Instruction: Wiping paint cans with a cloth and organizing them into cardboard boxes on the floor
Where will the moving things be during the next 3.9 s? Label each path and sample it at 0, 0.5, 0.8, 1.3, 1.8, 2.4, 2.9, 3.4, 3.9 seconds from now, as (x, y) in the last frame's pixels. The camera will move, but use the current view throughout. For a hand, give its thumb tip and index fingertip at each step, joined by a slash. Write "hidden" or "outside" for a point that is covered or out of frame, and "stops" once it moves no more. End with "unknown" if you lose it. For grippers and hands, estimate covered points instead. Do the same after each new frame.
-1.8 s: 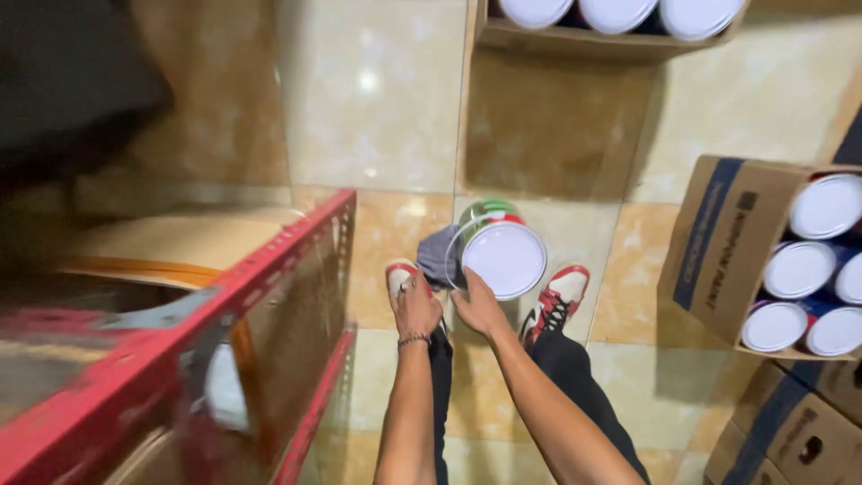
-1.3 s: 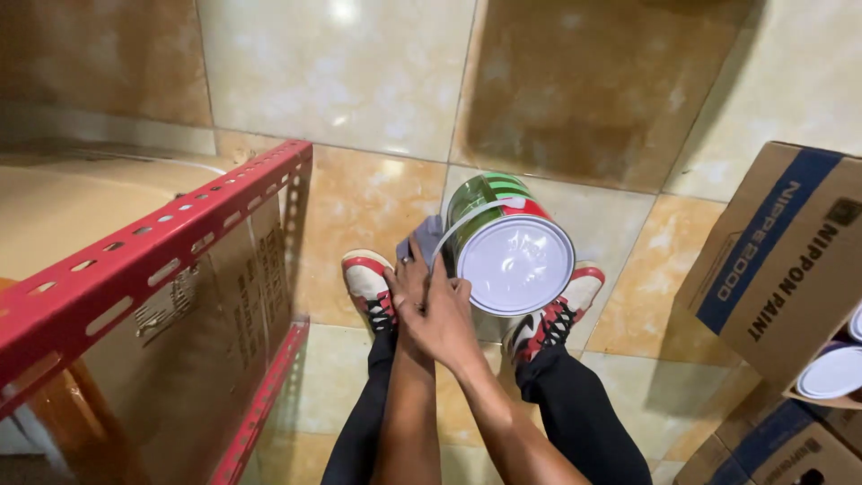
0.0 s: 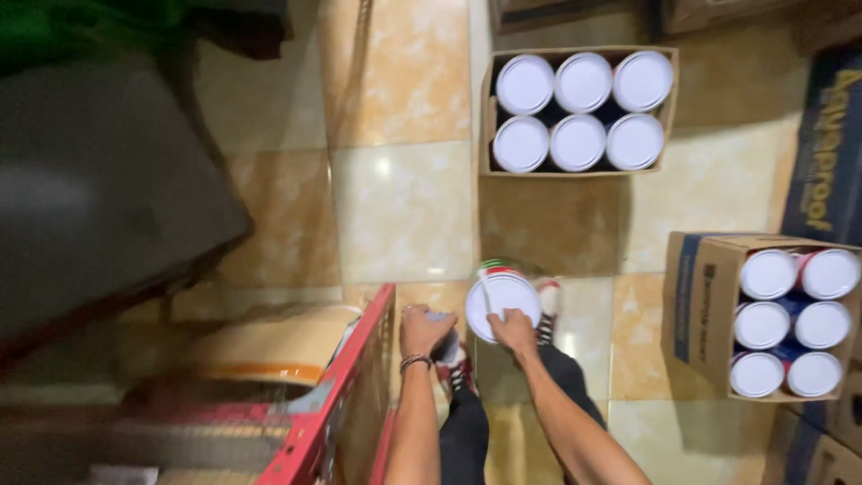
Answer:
green and red paint can with handle: (502, 303) (468, 272) (471, 268) (477, 278) stops
grey wiping cloth: (444, 339) (429, 304) (430, 274) (451, 254) (441, 245) (460, 264) (502, 216) (609, 180) (616, 166)
cardboard box of six paint cans: (579, 112) (579, 112) (579, 112) (579, 112) (579, 112) (574, 178) (661, 169) (771, 179) (786, 175)
left hand: (452, 315)/(434, 316) (430, 296)/(418, 276) (430, 269)/(414, 243) (458, 244)/(439, 214) (450, 220)/(425, 200) (473, 221)/(467, 215) (547, 166)/(539, 161) (682, 137)/(672, 136) (696, 126)/(695, 101)
right hand: (491, 315)/(500, 322) (451, 303)/(466, 310) (458, 292)/(471, 288) (583, 207)/(592, 187) (616, 187)/(639, 177) (613, 182)/(619, 194) (704, 213)/(680, 253) (804, 247)/(757, 280) (764, 261)/(764, 285)

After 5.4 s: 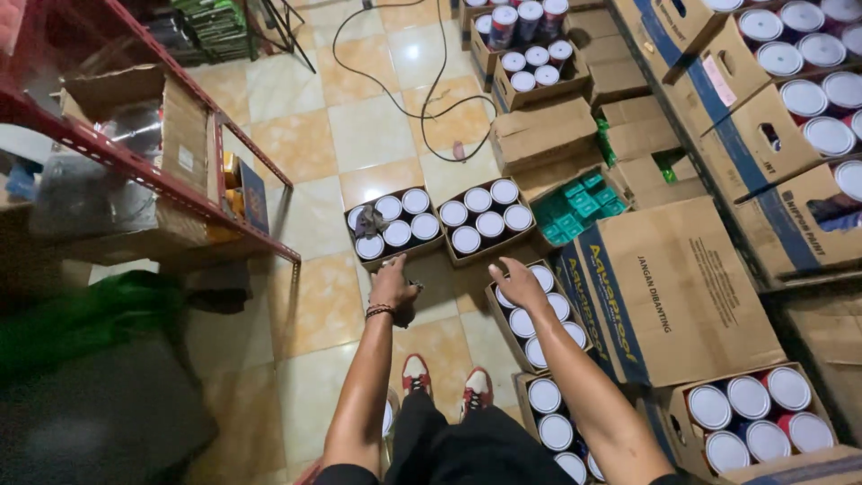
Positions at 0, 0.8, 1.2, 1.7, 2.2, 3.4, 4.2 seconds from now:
grey wiping cloth: (403, 307) (354, 337) (347, 324) (360, 349) (361, 365) (366, 350) (381, 384)
cardboard box of six paint cans with a purple rag: (393, 225) (393, 225) (393, 225) (393, 225) (402, 316) (400, 307) (434, 410)
left hand: (412, 288)/(404, 256) (357, 320)/(344, 295) (349, 305)/(336, 286) (356, 332)/(339, 322) (354, 352)/(340, 342) (358, 334)/(357, 325) (399, 370)/(402, 363)
right hand: (491, 267)/(501, 260) (452, 268)/(461, 263) (452, 260)/(463, 257) (447, 268)/(452, 265) (439, 290)/(451, 288) (428, 291)/(443, 286) (459, 448)/(457, 454)

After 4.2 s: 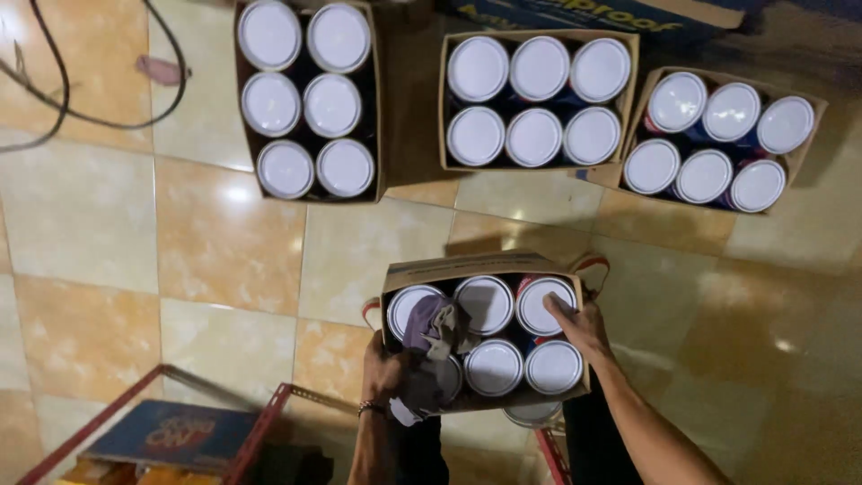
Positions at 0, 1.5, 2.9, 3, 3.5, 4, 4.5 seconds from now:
grey wiping cloth: (415, 393) (426, 281) (210, 429) (190, 445) (167, 439) (112, 326) (117, 246)
cardboard box of six paint cans with a purple rag: (485, 334) (509, 245) (509, 257) stops
left hand: (406, 355)/(399, 340) (440, 254)/(422, 241) (194, 394)/(119, 328) (168, 411)/(98, 345) (167, 403)/(95, 321) (119, 277)/(73, 179) (139, 203)/(120, 111)
right hand: (547, 307)/(550, 307) (570, 228)/(583, 244) (290, 295)/(324, 231) (288, 294)/(322, 226) (317, 308)/(358, 245) (363, 247)/(381, 203) (277, 208)/(326, 167)

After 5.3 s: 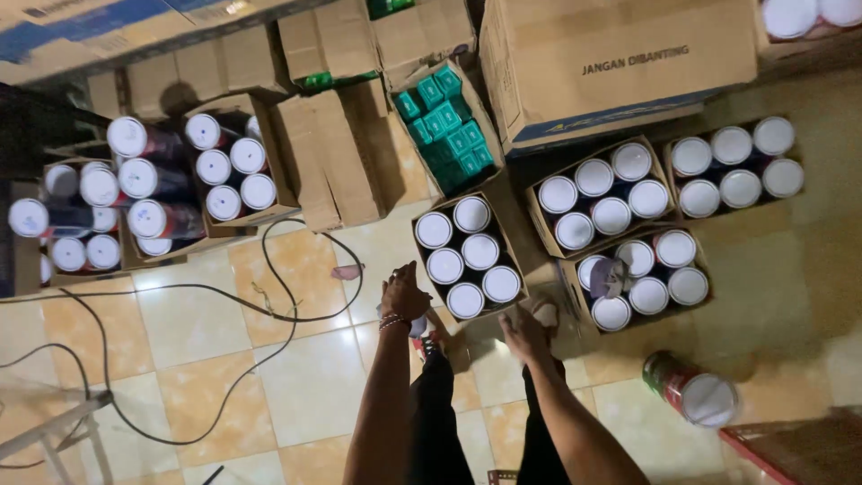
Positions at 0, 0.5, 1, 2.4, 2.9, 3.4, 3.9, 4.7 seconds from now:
green and red paint can with handle: (691, 391) (691, 391) (691, 391) (691, 391) (691, 391) (691, 391) (719, 409) (578, 411)
grey wiping cloth: (418, 321) (429, 264) (442, 260) (492, 384) (615, 443) (698, 484) outside (572, 484)
cardboard box of six paint cans: (467, 256) (472, 267) (483, 272) (503, 263) stops
blue paint can with white lid: (465, 300) (467, 312) (480, 316) (541, 267) stops
left hand: (428, 297)/(413, 262) (436, 245)/(429, 217) (447, 239)/(450, 224) (504, 365)/(478, 315) (633, 429)/(639, 374) (710, 461)/(708, 430) (728, 459)/(713, 428) (580, 461)/(555, 435)
right hand: (500, 314)/(516, 305) (512, 304)/(504, 320) (522, 297)/(520, 314) (591, 332)/(610, 308) (711, 432)/(730, 428) (710, 429)/(716, 435) (701, 413)/(699, 429) (586, 445)/(592, 447)

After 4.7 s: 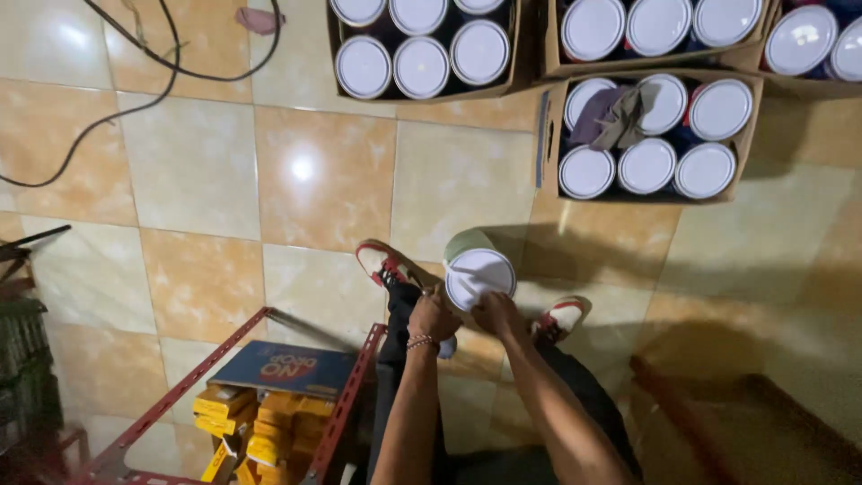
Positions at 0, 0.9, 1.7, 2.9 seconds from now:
green and red paint can with handle: (477, 272) (449, 260) stops
grey wiping cloth: (446, 342) (449, 318) (388, 150) (394, 99)
left hand: (463, 323)/(448, 294) (459, 298)/(444, 267) (401, 148)/(376, 88) (404, 72)/(378, 18)
right hand: (480, 314)/(487, 317) (476, 369)/(484, 362) (458, 109)/(471, 73) (449, 36)/(452, 9)

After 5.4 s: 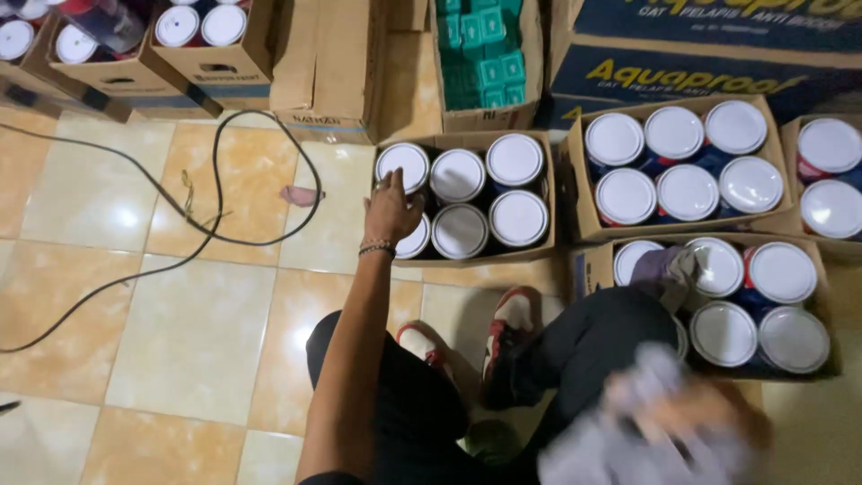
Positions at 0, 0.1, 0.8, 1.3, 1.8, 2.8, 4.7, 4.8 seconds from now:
grey wiping cloth: (646, 428) (560, 296) (671, 187) (736, 223) (735, 235) (673, 265) (696, 212) (593, 251)
blue paint can with white lid: (517, 218) (517, 218) (517, 218) (517, 218) (517, 218) (517, 218) (530, 257) (531, 258)
left hand: (425, 201)/(401, 170) (419, 214)/(396, 183) (425, 218)/(407, 192) (431, 220)/(414, 193) (433, 223)/(417, 196) (450, 229)/(437, 196) (541, 300)/(498, 227) (542, 304)/(506, 231)
right hand: (649, 392)/(673, 387) (596, 288)/(578, 265) (667, 176)/(700, 159) (750, 219)/(777, 200) (752, 221)/(784, 196) (606, 215)/(615, 178) (694, 217)/(695, 213) (594, 247)/(596, 227)

